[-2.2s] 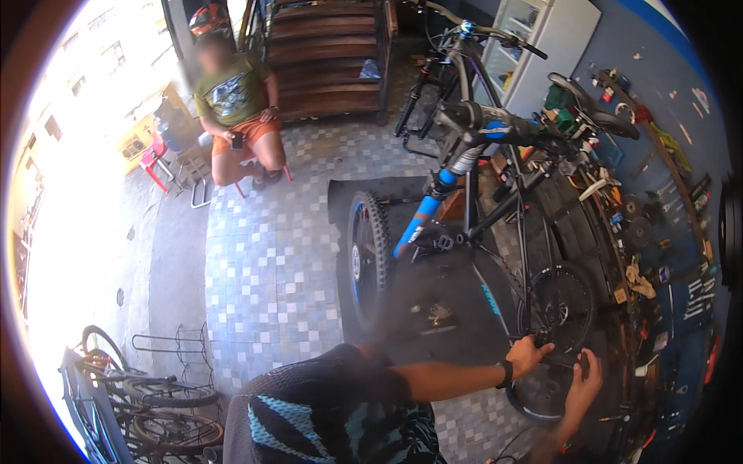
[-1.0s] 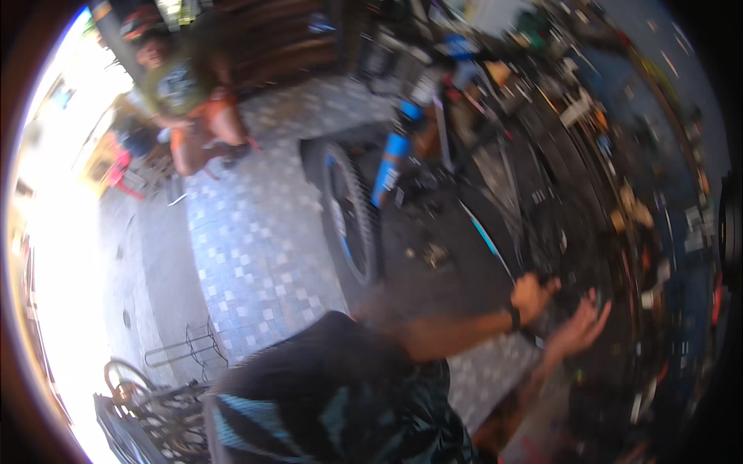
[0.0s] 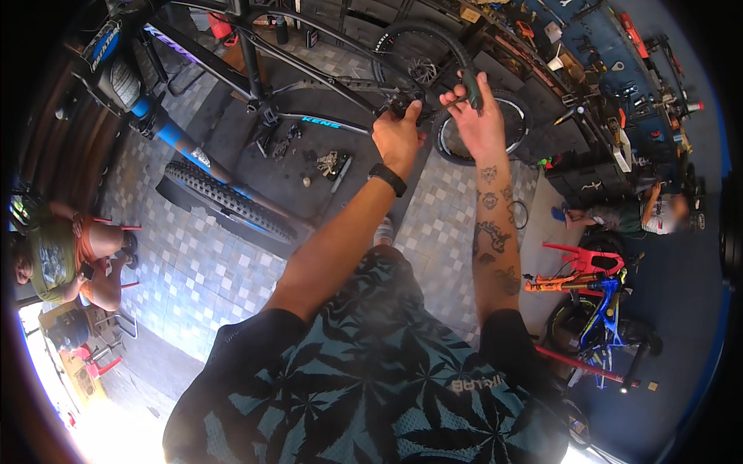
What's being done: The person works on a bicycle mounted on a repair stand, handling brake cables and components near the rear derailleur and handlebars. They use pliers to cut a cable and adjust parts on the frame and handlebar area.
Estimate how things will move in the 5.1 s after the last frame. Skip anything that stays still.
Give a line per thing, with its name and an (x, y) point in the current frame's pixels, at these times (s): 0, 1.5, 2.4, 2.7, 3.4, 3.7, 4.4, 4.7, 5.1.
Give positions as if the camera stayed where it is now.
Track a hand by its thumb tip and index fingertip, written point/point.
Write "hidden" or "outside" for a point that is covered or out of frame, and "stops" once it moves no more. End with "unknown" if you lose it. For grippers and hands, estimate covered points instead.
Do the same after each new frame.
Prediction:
green T-handle hex wrench: (467, 90) (468, 84) (466, 77) (478, 85) (451, 69) (448, 65) (445, 60) (442, 63) (448, 60)
black disc brake caliper: (401, 107) (404, 105) (402, 105) (398, 116) (398, 116) (400, 116) (397, 118) stops
left hand: (419, 102)/(411, 120) (417, 99)/(414, 115) (418, 102)/(414, 115) (415, 113)/(401, 126) (416, 115)/(395, 108) (416, 117)/(395, 110) (414, 119)/(393, 111) (413, 121)/(392, 113) (405, 119)/(394, 111)
right hand: (484, 77)/(458, 74) (443, 97)/(446, 91) (444, 94)/(446, 93) (450, 92)/(455, 91) (423, 79)/(431, 79) (420, 77)/(430, 78) (414, 75)/(427, 77) (412, 76)/(423, 78) (424, 79)/(418, 71)

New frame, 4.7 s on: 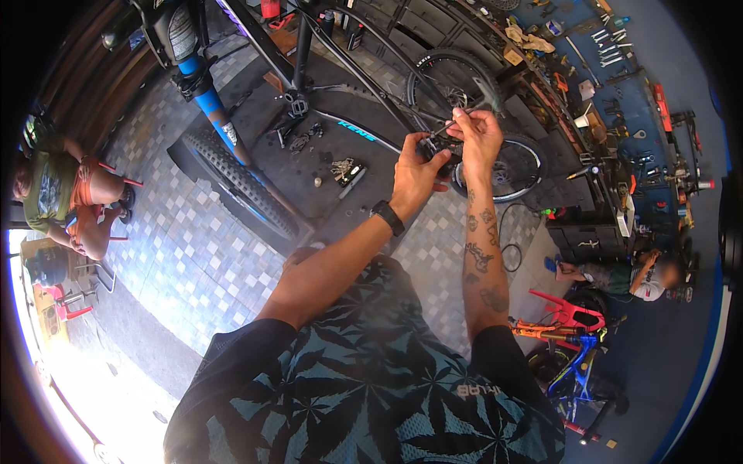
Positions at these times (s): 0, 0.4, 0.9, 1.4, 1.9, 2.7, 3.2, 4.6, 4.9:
green T-handle hex wrench: (488, 104) (494, 103) (487, 106) (486, 113) (475, 119) (480, 131) hidden hidden (465, 140)
black disc brake caliper: (432, 148) (427, 150) (434, 157) (440, 152) (420, 150) (423, 158) (401, 165) (392, 167) (429, 168)
left hand: (448, 152)/(428, 140) (441, 149)/(430, 138) (423, 142)/(427, 143) (421, 143)/(424, 145) (419, 148)/(421, 149) (408, 152)/(412, 153) (412, 151)/(417, 148) (400, 148)/(409, 154) (397, 148)/(404, 157)
right hand: (458, 110)/(466, 114) (467, 116)/(462, 106) (456, 118)/(458, 115) (452, 123)/(456, 119) (451, 126)/(452, 119) (449, 130)/(449, 133) (444, 127)/(447, 127) (453, 131)/(452, 122) (458, 134)/(461, 134)

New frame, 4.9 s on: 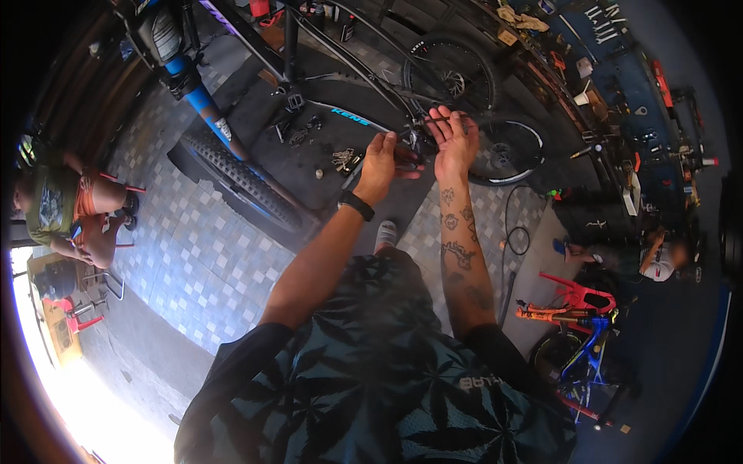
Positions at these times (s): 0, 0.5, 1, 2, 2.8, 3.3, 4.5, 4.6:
green T-handle hex wrench: (462, 118) (453, 113) (466, 110) (464, 149) (465, 149) (481, 137) (548, 104) (546, 91)
small black brake adapter with bolts: (406, 160) (408, 159) (409, 157) (404, 162) (409, 157) (426, 150) (534, 114) (538, 96)
left hand: (392, 131)/(401, 140) (394, 132)/(403, 141) (394, 130)/(404, 140) (396, 134)/(405, 142) (409, 141)/(417, 144) (423, 128)/(429, 132) (528, 107)/(530, 114) (535, 91)/(536, 97)
right hand: (455, 113)/(457, 113) (421, 122)/(442, 109) (436, 112)/(461, 104) (423, 161)/(425, 163) (435, 156)/(435, 158) (468, 139)/(462, 149) (535, 113)/(537, 112) (540, 102)/(543, 98)

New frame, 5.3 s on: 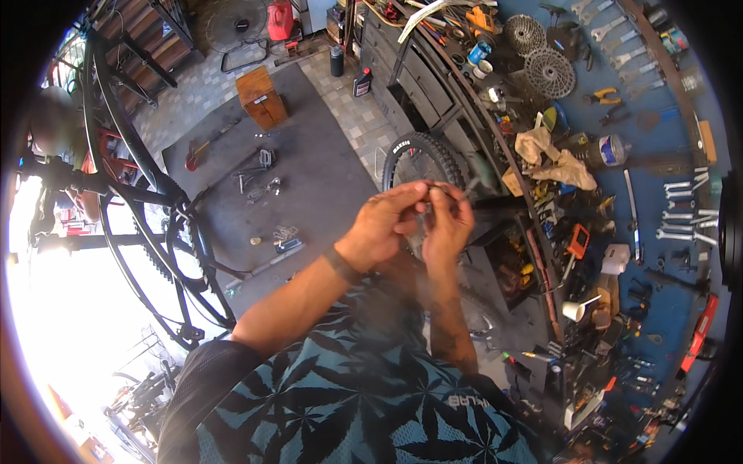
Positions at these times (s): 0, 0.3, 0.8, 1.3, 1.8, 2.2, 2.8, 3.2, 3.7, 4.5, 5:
green T-handle hex wrench: (477, 177) (407, 116) (424, 59) (376, 35) (322, 44) (301, 53) (283, 43) (258, 51) (251, 45) (252, 34) (330, 156)
small black brake adapter with bolts: (425, 203) (378, 144) (350, 66) (306, 56) (259, 67) (240, 58) (229, 32) (224, 33) (217, 29) (221, 27) (261, 182)
left hand: (420, 188)/(433, 189) (370, 140)/(382, 139) (335, 52)/(343, 52) (288, 47)/(295, 45) (241, 63)/(248, 59) (225, 52)/(232, 48) (210, 31)/(218, 27) (204, 32)/(213, 27) (208, 33)/(214, 28) (210, 30)/(210, 28) (256, 180)/(254, 181)
right hand: (435, 191)/(438, 187) (382, 136)/(382, 135) (419, 37)/(399, 57) (360, 14)/(350, 34) (286, 29)/(277, 45) (263, 37)/(262, 51) (252, 25)/(250, 30) (238, 35)/(242, 35) (235, 22)/(237, 20) (233, 20)/(236, 22) (305, 127)/(307, 133)

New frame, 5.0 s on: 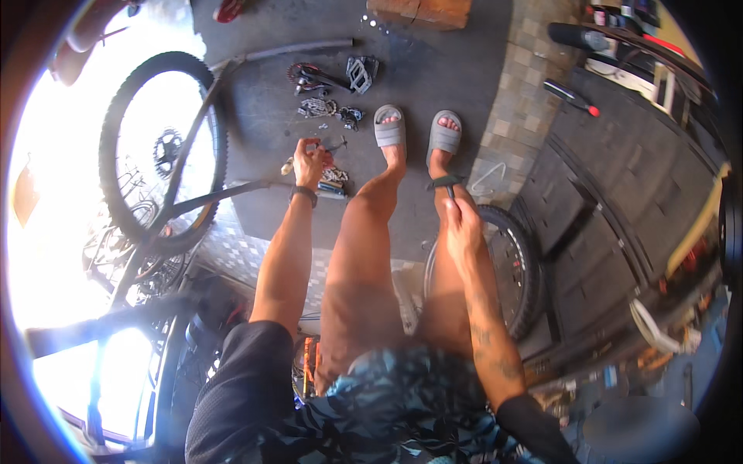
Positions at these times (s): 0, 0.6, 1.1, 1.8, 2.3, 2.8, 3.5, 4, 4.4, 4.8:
green T-handle hex wrench: (447, 186) (515, 220) (450, 219) (639, 419) (653, 386) (651, 383) (647, 378) hidden hidden hidden
yellow-handled cable cutters: (590, 423) (590, 423) (590, 423) (590, 423) (590, 423) (590, 423) (594, 406) (588, 428) outside (214, 413)
left hand: (322, 141)/(319, 136) (326, 64)/(314, 56) (432, 280)/(431, 255) (524, 256)/(526, 237) (409, 274)/(412, 259) (438, 262)/(444, 248) (455, 278)/(467, 255) (555, 432)/(545, 406) outside (227, 440)/(217, 431)
right hand: (452, 195)/(446, 197) (481, 209)/(473, 207) (444, 268)/(459, 260) (618, 456)/(620, 457) (644, 416)/(644, 422) (644, 416)/(644, 421) (603, 407)/(598, 403) (581, 428)/(581, 419) outside (269, 459)/(263, 452)

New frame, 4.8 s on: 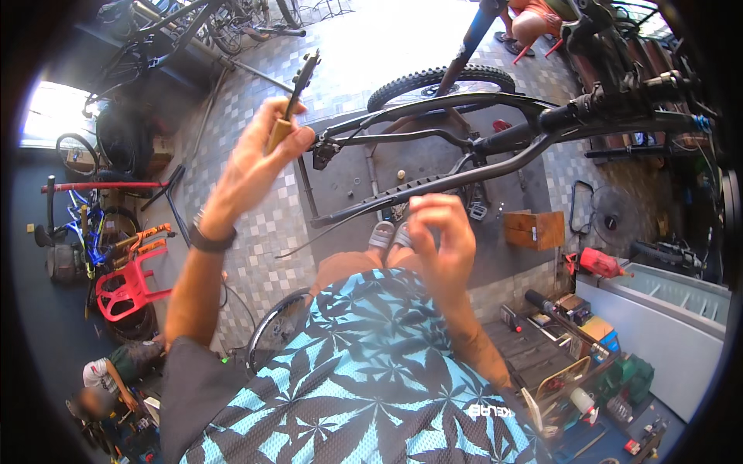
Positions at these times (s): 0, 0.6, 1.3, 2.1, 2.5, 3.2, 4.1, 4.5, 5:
yellow-handled cable cutters: (290, 107) (375, 92) (389, 94) (455, 49) (503, 77) (504, 79) stops
black disc brake caliper: (324, 151) (324, 151) (316, 159) (305, 152) (289, 165) (286, 145) stops
left hand: (309, 133)/(305, 111) (358, 66)/(388, 60) (375, 61)/(404, 64) (431, 28)/(445, 23) (488, 47)/(504, 48) (492, 51)/(512, 50) (492, 50)/(516, 51) stops
right hand: (396, 238)/(409, 225) (374, 132)/(359, 137) (362, 132)/(401, 123) (351, 133)/(386, 129) (346, 135)/(381, 132) (342, 122)/(376, 121) stops

